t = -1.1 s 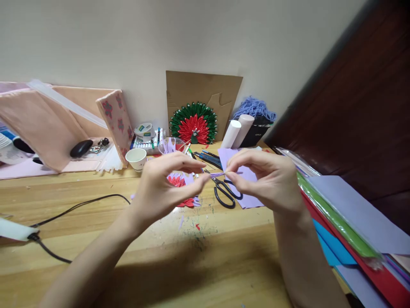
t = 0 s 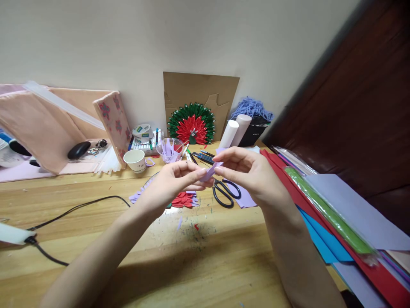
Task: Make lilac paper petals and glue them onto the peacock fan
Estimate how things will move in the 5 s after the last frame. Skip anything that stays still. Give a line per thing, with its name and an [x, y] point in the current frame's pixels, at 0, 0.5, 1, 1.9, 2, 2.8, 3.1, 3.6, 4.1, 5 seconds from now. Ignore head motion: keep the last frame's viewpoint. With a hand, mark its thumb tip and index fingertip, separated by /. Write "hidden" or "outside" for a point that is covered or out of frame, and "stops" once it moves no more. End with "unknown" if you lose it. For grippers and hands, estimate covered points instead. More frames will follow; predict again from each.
folded lilac paper petal: [211, 171] [215, 166] [214, 163] [190, 183] [179, 192] [98, 249] [87, 231] [57, 237] outside outside
white hot glue gun: [12, 234] [12, 234] [12, 234] [12, 234] [12, 234] [12, 234] [12, 234] [12, 234] outside outside
left hand: [208, 172]/[207, 177] [209, 175]/[209, 175] [207, 172]/[208, 168] [175, 195]/[180, 187] [163, 203]/[169, 196] [75, 257]/[93, 246] [80, 241]/[77, 225] [54, 241]/[65, 240] outside outside
right hand: [215, 169]/[214, 161] [217, 166]/[215, 157] [211, 171]/[209, 160] [195, 185]/[193, 177] [186, 191]/[185, 183] [94, 255]/[114, 236] [84, 232]/[103, 220] [47, 247]/[74, 234] outside/[13, 227] outside/[13, 278]

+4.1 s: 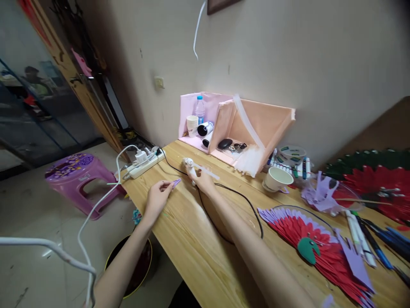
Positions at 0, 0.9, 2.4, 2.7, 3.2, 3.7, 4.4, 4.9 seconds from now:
folded lilac paper petal: [176, 183] [175, 183] [177, 183] [177, 183] [182, 182] [222, 192] [308, 232] [304, 238]
white hot glue gun: [190, 168] [196, 185] [198, 184] [198, 183] [202, 170] stops
left hand: [176, 184]/[174, 185] [175, 182]/[174, 184] [176, 183]/[175, 185] [176, 183]/[176, 184] [179, 182]/[180, 183] [219, 194]/[219, 195] [306, 230]/[298, 231] [300, 236]/[292, 238]
right hand: [189, 174]/[195, 168] [194, 190]/[194, 197] [195, 189]/[196, 197] [195, 188]/[196, 196] [200, 175]/[199, 180] [217, 183]/[219, 176] [330, 247]/[330, 232] [320, 249]/[316, 240]

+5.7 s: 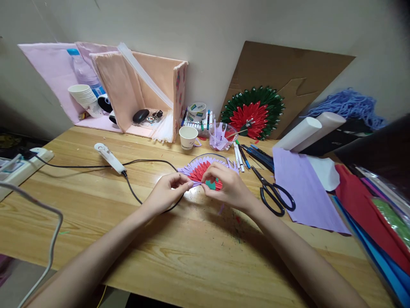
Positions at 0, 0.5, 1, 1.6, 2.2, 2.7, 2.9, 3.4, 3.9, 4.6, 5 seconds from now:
folded lilac paper petal: [196, 184] [194, 185] [194, 184] [197, 176] [184, 174] [183, 176] [184, 176] [183, 176] [188, 181] [187, 178] [188, 178]
left hand: [194, 183]/[192, 186] [197, 187]/[198, 183] [196, 186]/[196, 182] [191, 182]/[192, 176] [187, 175]/[186, 178] [188, 176]/[187, 179] [187, 175]/[187, 180] [186, 173]/[185, 183] [189, 176]/[187, 182] [182, 171]/[182, 173] [184, 173]/[183, 175]
right hand: [207, 184]/[204, 184] [206, 186]/[203, 186] [205, 186]/[203, 187] [203, 183]/[206, 186] [198, 181]/[196, 181] [196, 185]/[195, 185] [197, 184]/[196, 186] [199, 184]/[197, 186] [197, 185]/[195, 187] [200, 182]/[196, 183] [199, 183]/[196, 182]

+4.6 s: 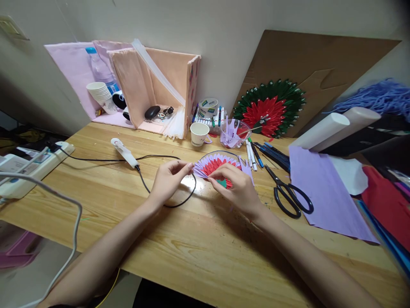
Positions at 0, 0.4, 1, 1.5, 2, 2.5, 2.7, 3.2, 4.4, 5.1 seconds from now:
folded lilac paper petal: [199, 174] [200, 174] [200, 174] [194, 169] [196, 168] [191, 163] [194, 165] [199, 170] [203, 176] [204, 174]
small lilac paper rectangle: [247, 173] [247, 173] [247, 173] [247, 173] [247, 173] [247, 173] [247, 173] [251, 174] hidden [290, 170]
left hand: [195, 166]/[194, 168] [196, 169]/[195, 170] [196, 168]/[194, 171] [192, 164]/[191, 167] [194, 165]/[193, 168] [188, 160]/[186, 161] [190, 162]/[188, 163] [197, 168]/[194, 169] [202, 173]/[199, 175] [201, 171]/[199, 172]
right hand: [212, 178]/[209, 179] [212, 179]/[208, 178] [212, 177]/[209, 179] [219, 172]/[220, 176] [215, 175]/[215, 180] [274, 140]/[270, 143] [278, 138]/[269, 142] [250, 165]/[256, 169] [236, 166]/[235, 170] [294, 163]/[284, 163]

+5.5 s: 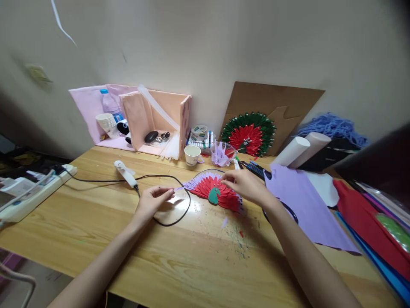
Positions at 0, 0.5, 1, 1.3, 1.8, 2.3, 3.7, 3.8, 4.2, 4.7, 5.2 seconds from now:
folded lilac paper petal: [179, 189] [120, 196] [95, 197] [95, 198] [97, 198] [98, 199] [99, 194] [114, 195] [166, 198] [196, 166] [185, 169]
white hot glue gun: [125, 173] [125, 173] [124, 176] [126, 189] [126, 191] [127, 191] [120, 174] stops
left hand: [174, 191]/[173, 189] [116, 201]/[118, 199] [93, 201]/[94, 202] [91, 202]/[93, 203] [94, 202]/[95, 203] [94, 202]/[95, 203] [94, 201]/[93, 199] [107, 202]/[107, 198] [158, 201]/[159, 197] [195, 171]/[192, 170] [184, 173]/[181, 172]
right hand: [224, 181]/[222, 184] [136, 181]/[143, 176] [121, 188]/[124, 191] [123, 202]/[125, 206] [123, 204]/[123, 206] [124, 203]/[125, 204] [119, 185]/[125, 179] [132, 185]/[136, 178] [225, 184]/[222, 179] [248, 189]/[245, 187] [239, 182]/[241, 182]

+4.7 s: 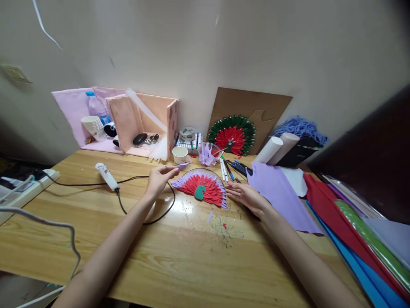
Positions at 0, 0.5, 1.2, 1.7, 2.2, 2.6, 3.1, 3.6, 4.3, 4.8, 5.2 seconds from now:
folded lilac paper petal: [183, 166] [173, 169] [173, 173] [185, 192] [183, 187] [182, 187] [177, 187] [177, 190] [185, 202] [189, 209] [191, 209]
red and lilac paper peacock fan: [201, 187] [196, 187] [214, 197] [217, 211] stops
left hand: [181, 171]/[179, 170] [172, 173]/[169, 173] [170, 174]/[170, 173] [180, 191]/[181, 190] [179, 188]/[179, 185] [178, 187]/[178, 185] [173, 186]/[173, 185] [174, 188]/[174, 186] [182, 199]/[183, 197] [187, 205]/[188, 204] [189, 207]/[190, 204]
right hand: [231, 186]/[228, 184] [223, 180]/[225, 179] [236, 189]/[236, 184] [232, 183]/[230, 180] [207, 180]/[203, 181] [205, 184]/[201, 185] [191, 205]/[189, 206] [193, 213]/[190, 212] [195, 212]/[196, 213] stops

